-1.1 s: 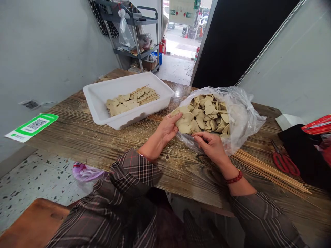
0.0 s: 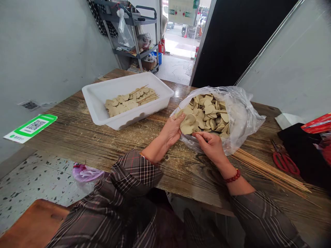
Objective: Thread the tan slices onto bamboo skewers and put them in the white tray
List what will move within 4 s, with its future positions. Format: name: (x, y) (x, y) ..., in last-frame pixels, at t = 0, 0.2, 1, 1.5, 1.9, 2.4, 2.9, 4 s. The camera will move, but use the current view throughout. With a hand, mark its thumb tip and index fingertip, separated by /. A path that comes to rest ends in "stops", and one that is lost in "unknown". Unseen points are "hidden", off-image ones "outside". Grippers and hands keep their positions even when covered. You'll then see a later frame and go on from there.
bamboo skewer with tan slices: (189, 123) (191, 124) (210, 111) (209, 111) (209, 110) (208, 113) (208, 112) (196, 118)
flat tan slice: hidden hidden hidden hidden hidden hidden (192, 127) (177, 110)
left hand: (188, 113)/(191, 111) (191, 114)/(194, 113) (189, 127)/(194, 121) (189, 130)/(194, 123) (189, 127)/(193, 122) (189, 126)/(193, 126) (187, 126)/(191, 125) (178, 112)/(175, 108)
right hand: (196, 135)/(192, 137) (196, 135)/(193, 139) (214, 124)/(209, 127) (212, 124)/(208, 127) (213, 124)/(209, 127) (212, 123)/(208, 127) (213, 124)/(208, 127) (205, 130)/(202, 132)

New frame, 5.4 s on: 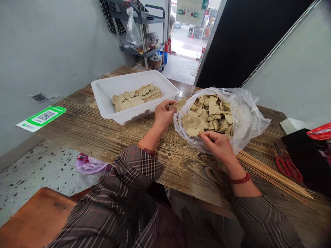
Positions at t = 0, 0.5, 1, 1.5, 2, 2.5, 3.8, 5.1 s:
left hand: (176, 109)/(178, 104) (178, 110)/(179, 106) (183, 109)/(180, 107) (177, 107)/(176, 104) (176, 107)/(175, 106) (179, 107)/(177, 106) (179, 104)/(179, 104) (186, 110)/(184, 110)

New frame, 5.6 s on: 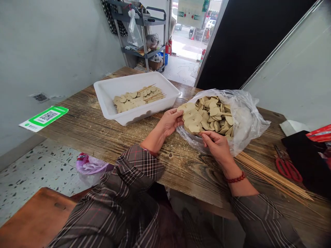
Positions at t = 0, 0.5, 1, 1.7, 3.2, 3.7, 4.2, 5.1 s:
bamboo skewer with tan slices: (192, 121) (192, 121) (196, 119) (188, 122) (155, 84) (134, 101) (137, 108) hidden
flat tan slice: (186, 110) (185, 110) (187, 109) (182, 112) (149, 82) (128, 102) hidden hidden
left hand: (185, 111)/(185, 111) (190, 114)/(191, 111) (200, 126)/(198, 118) (183, 109)/(184, 108) (201, 141)/(203, 139) unknown
right hand: (202, 135)/(198, 135) (201, 136)/(197, 135) (203, 135)/(199, 133) (200, 139)/(197, 136) (177, 91)/(175, 94) (144, 96)/(144, 99) (154, 90)/(152, 90) (247, 160)/(243, 156)

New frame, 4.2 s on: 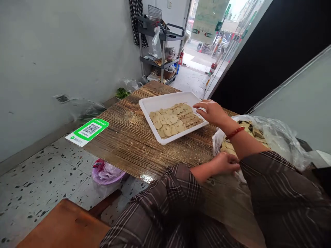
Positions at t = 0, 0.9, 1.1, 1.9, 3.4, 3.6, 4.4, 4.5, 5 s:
thin bamboo skewer: hidden hidden hidden (327, 210) hidden hidden (262, 181) (262, 184) (269, 188)
left hand: (244, 167)/(243, 168) (238, 148)/(234, 145) (236, 148)/(231, 145) (236, 147)/(230, 144) (228, 145)/(226, 146) (228, 145)/(227, 145) (232, 151)/(230, 146) (230, 152)/(230, 146) (236, 148)/(233, 147)
right hand: (197, 111)/(193, 109) (290, 192)/(283, 186) (289, 190)/(284, 187) (314, 201)/(304, 196) unknown

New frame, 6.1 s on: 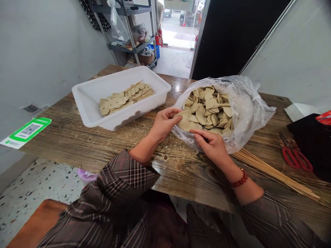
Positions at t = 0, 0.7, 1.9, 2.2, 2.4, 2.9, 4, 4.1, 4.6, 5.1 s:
thin bamboo skewer: (204, 141) (204, 140) (205, 141) (204, 140) (205, 140) (206, 140) (205, 141) (205, 141) (212, 144) (216, 144)
flat tan slice: (185, 118) (183, 116) (186, 121) (188, 121) (190, 122) (190, 121) (184, 116) (184, 117) (197, 123) (203, 118)
left hand: (185, 118)/(183, 114) (187, 120)/(186, 117) (187, 118)/(184, 118) (188, 121)/(186, 119) (190, 122)/(187, 120) (189, 123)/(189, 120) (188, 115)/(183, 121) (188, 114)/(183, 121) (193, 119)/(193, 122) (185, 127)/(185, 124)
right hand: (195, 135)/(189, 132) (195, 136)/(189, 132) (195, 136)/(191, 135) (195, 136)/(190, 135) (196, 136)/(192, 135) (196, 135)/(191, 135) (194, 135)/(190, 134) (194, 136)/(189, 134) (203, 129)/(199, 130) (208, 125)/(204, 125)

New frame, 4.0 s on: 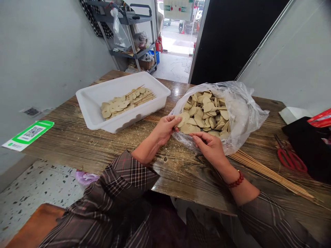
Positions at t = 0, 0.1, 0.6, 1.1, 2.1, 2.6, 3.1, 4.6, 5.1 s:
thin bamboo skewer: (204, 143) (204, 143) (210, 146) (214, 146) (210, 148) (204, 145) stops
flat tan slice: (183, 119) (183, 120) (195, 126) (201, 121) (192, 127) (187, 129) stops
flat tan slice: hidden hidden hidden (189, 128) (179, 116) (177, 113) (179, 114) (179, 116) (182, 119)
left hand: (187, 118)/(183, 124) (186, 118)/(182, 124) (192, 122)/(192, 125) (184, 130)/(185, 127) (178, 116)/(172, 115) (177, 114)/(173, 112) (177, 114)/(174, 113) (179, 116)/(175, 115) (182, 118)/(178, 117)
right hand: (193, 137)/(189, 136) (193, 138)/(188, 136) (201, 131)/(197, 133) (206, 128)/(202, 128) (200, 134)/(196, 133) (194, 139)/(190, 140) stops

